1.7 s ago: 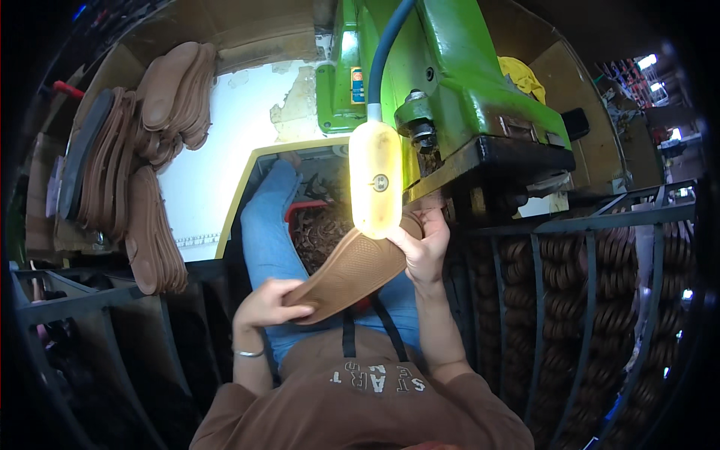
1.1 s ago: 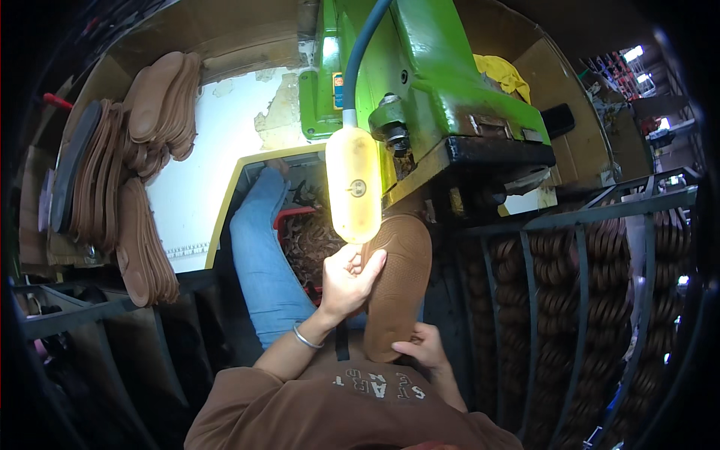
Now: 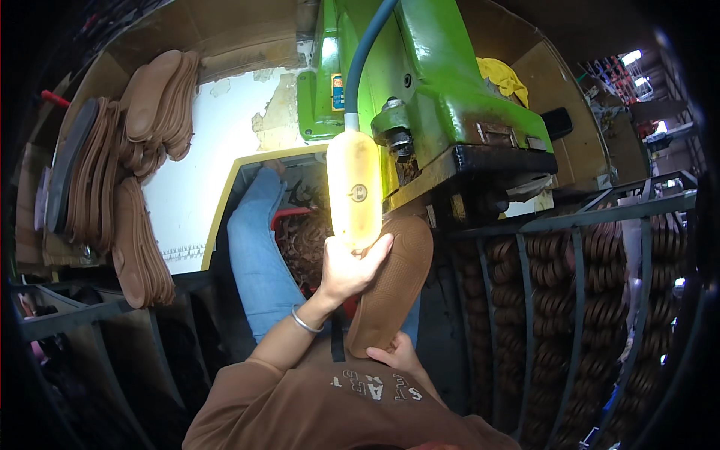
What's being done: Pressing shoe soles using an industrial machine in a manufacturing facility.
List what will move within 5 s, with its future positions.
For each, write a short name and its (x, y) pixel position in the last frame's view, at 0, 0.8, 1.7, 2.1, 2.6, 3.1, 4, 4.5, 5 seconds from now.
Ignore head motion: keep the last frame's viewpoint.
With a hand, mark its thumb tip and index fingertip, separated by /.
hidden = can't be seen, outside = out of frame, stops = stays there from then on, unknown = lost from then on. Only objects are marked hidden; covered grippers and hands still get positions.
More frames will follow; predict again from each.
brown rubber shoe sole: (391, 283) (386, 287) (417, 267) (399, 252) (402, 272) (402, 278) (374, 258) (343, 269) (501, 196)
left hand: (382, 244)/(380, 235) (386, 241)/(380, 236) (367, 250)/(365, 238) (358, 255)/(352, 238) (403, 230)/(387, 220) (401, 230)/(385, 213) (298, 255)/(290, 239) (305, 308)/(296, 299) (248, 229)/(238, 221)
right hand: (369, 352)/(369, 326) (362, 351)/(361, 326) (472, 297)/(472, 284) (460, 253)/(462, 241) (391, 320)/(391, 302) (393, 325)/(392, 307) (454, 220)/(454, 208) (366, 232)/(383, 201) (568, 227)/(570, 221)

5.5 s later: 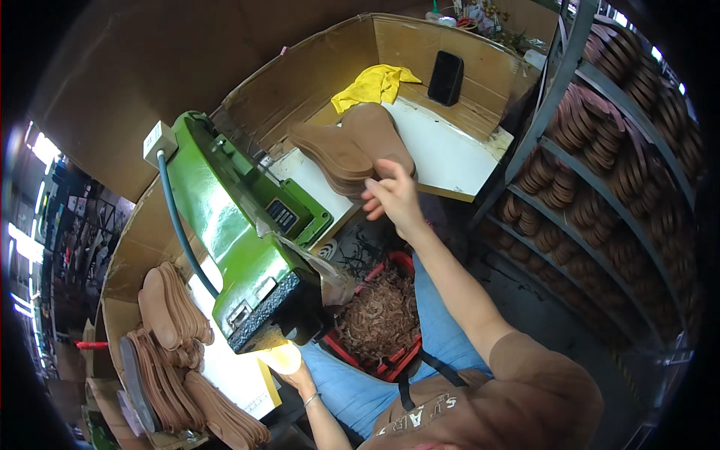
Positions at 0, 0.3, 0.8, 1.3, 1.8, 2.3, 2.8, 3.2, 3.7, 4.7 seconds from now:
brown rubber shoe sole: (217, 412) (217, 412) (217, 414) (272, 379) (420, 325) (407, 330) (421, 331) (432, 291) (396, 299) (375, 349)
left hand: (290, 349)/(282, 354) (305, 359)/(303, 366) (218, 429)/(206, 440) (290, 418)/(261, 405) (360, 350)/(341, 323) (368, 320)/(362, 308) (371, 329)/(364, 318) (370, 327)/(363, 319) (339, 347)/(328, 334) (356, 399)/(351, 388)
right hand: (371, 182)/(377, 170) (392, 172)/(409, 146) (413, 234)/(420, 211) (384, 331)/(377, 320) (463, 333)/(461, 316) (436, 368)/(426, 350) (459, 358)/(449, 342) (472, 239)/(472, 224) (430, 236)/(424, 221) (355, 307)/(352, 290)

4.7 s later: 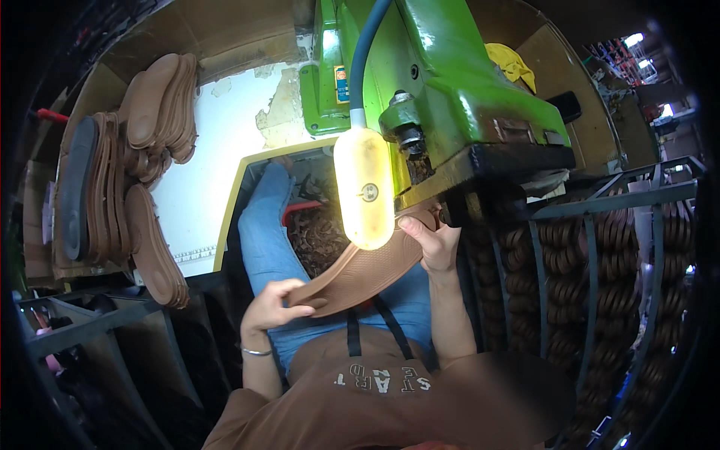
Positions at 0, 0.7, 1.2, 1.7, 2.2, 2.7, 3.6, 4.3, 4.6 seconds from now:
brown rubber shoe sole: (362, 270) (375, 277) (414, 273) (404, 248) (419, 256) (428, 257) (380, 251) (383, 263) (436, 243)
left hand: (312, 311)/(312, 296) (380, 243)/(376, 228) (385, 244)/(382, 224) (347, 253)/(340, 231) (412, 229)/(406, 219) (404, 234)/(398, 223) (315, 246)/(312, 227) (353, 304)/(350, 295) (386, 244)/(372, 231)
right hand: (403, 218)/(412, 200) (391, 229)/(403, 202) (432, 327)/(432, 311) (475, 229)/(477, 213) (416, 295)/(412, 281) (447, 292)/(447, 276) (459, 217)/(456, 203) (398, 232)/(402, 212) (510, 229)/(504, 217)

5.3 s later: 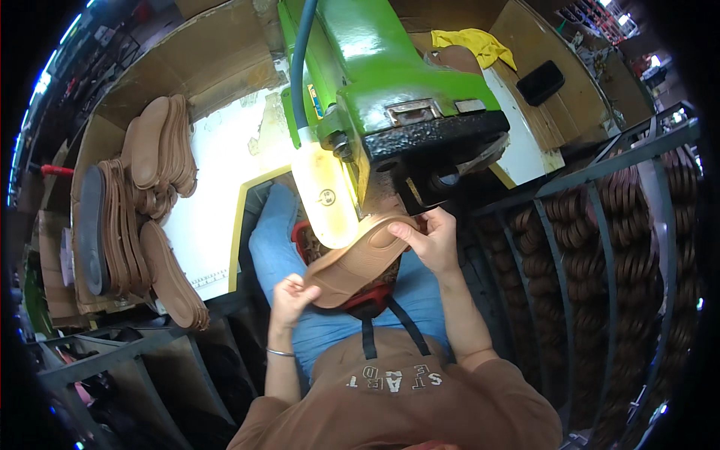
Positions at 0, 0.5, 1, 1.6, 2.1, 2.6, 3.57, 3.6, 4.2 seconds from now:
brown rubber shoe sole: (358, 263) (478, 256) (514, 123) (485, 211) (290, 223) (212, 159) (224, 159) stops
brown rubber shoe sole: (148, 141) (148, 141) (148, 141) (148, 141) (148, 141) (134, 175) (406, 272) (408, 271) (406, 242)
left hand: (317, 289)/(305, 290) (384, 298)/(386, 289) (384, 264)/(384, 265) (251, 246)/(250, 246) (173, 200)/(169, 199) (127, 211)/(122, 214) (399, 231)/(399, 227) (396, 232)/(396, 228) (351, 253)/(345, 235)
right hand: (393, 222)/(401, 217) (493, 206)/(495, 202) (513, 186)/(502, 169) (497, 260)/(492, 249) (361, 255)/(348, 243) (252, 184)/(246, 184) (407, 320)/(401, 297) (415, 317)/(409, 295) (474, 210)/(477, 197)

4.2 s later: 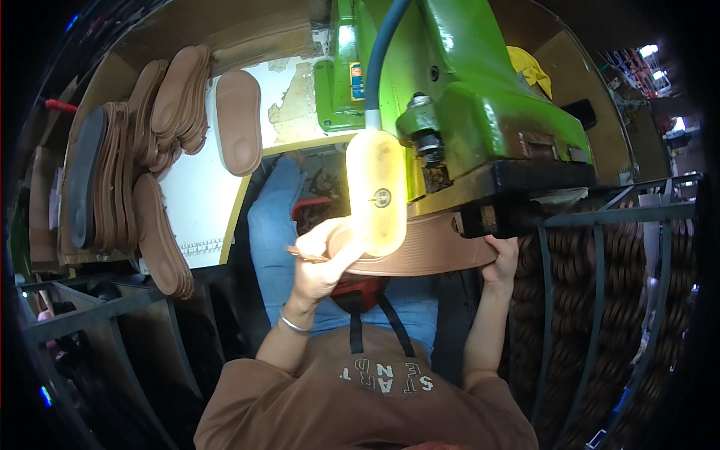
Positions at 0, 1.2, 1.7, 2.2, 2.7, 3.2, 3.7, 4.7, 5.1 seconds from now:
brown rubber shoe sole: (419, 247) (393, 278) (409, 261) (419, 269) (432, 279) (437, 243) (343, 263) (343, 272) (378, 265)
left hand: (361, 249)/(357, 228) (384, 250)/(380, 228) (419, 229)/(406, 223) (406, 246)/(399, 238) (394, 258)/(393, 238) (382, 238)/(383, 218) (273, 264)/(269, 251) (305, 272)/(292, 256) (392, 249)/(377, 223)
right hand: (489, 227)/(495, 214) (396, 329)/(397, 314) (372, 317)/(374, 291) (417, 327)/(416, 306) (474, 329)/(477, 312) (518, 211)/(514, 198) (422, 230)/(424, 206) (408, 227)/(416, 197) (417, 223)/(435, 196)

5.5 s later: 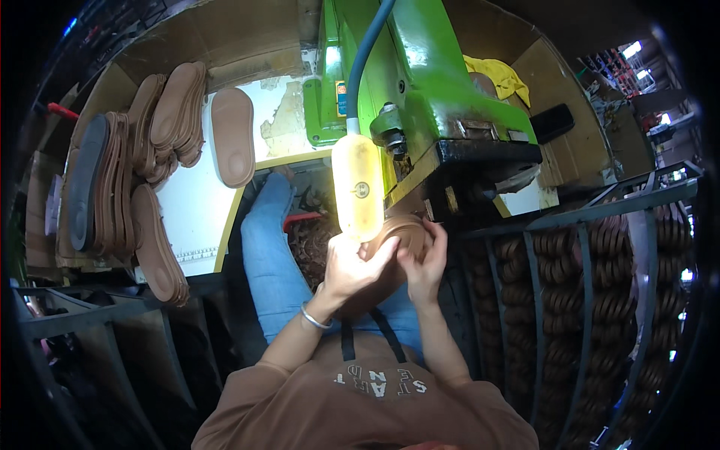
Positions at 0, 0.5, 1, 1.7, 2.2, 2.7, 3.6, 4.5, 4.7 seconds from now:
brown rubber shoe sole: (385, 261) (394, 278) (430, 267) (352, 266) (519, 159) hidden hidden hidden hidden
brown rubber shoe sole: (172, 103) (172, 103) (172, 103) (172, 103) (172, 103) (177, 105) (338, 275) (422, 273) (444, 254)
left hand: (388, 243)/(382, 230) (382, 248)/(378, 236) (387, 252)/(383, 237) (282, 286)/(273, 279) (401, 259)/(405, 253) (187, 152)/(173, 142) (300, 313)/(268, 225) (391, 252)/(388, 235) (396, 250)/(395, 230)
right hand: (398, 249)/(428, 219) (401, 318)/(401, 301) (471, 293)/(475, 279) (401, 239)/(406, 226) (506, 181)/(518, 168) (504, 176)/(502, 166) (391, 282)/(383, 259) (455, 305)/(459, 289) (503, 242)/(505, 236)

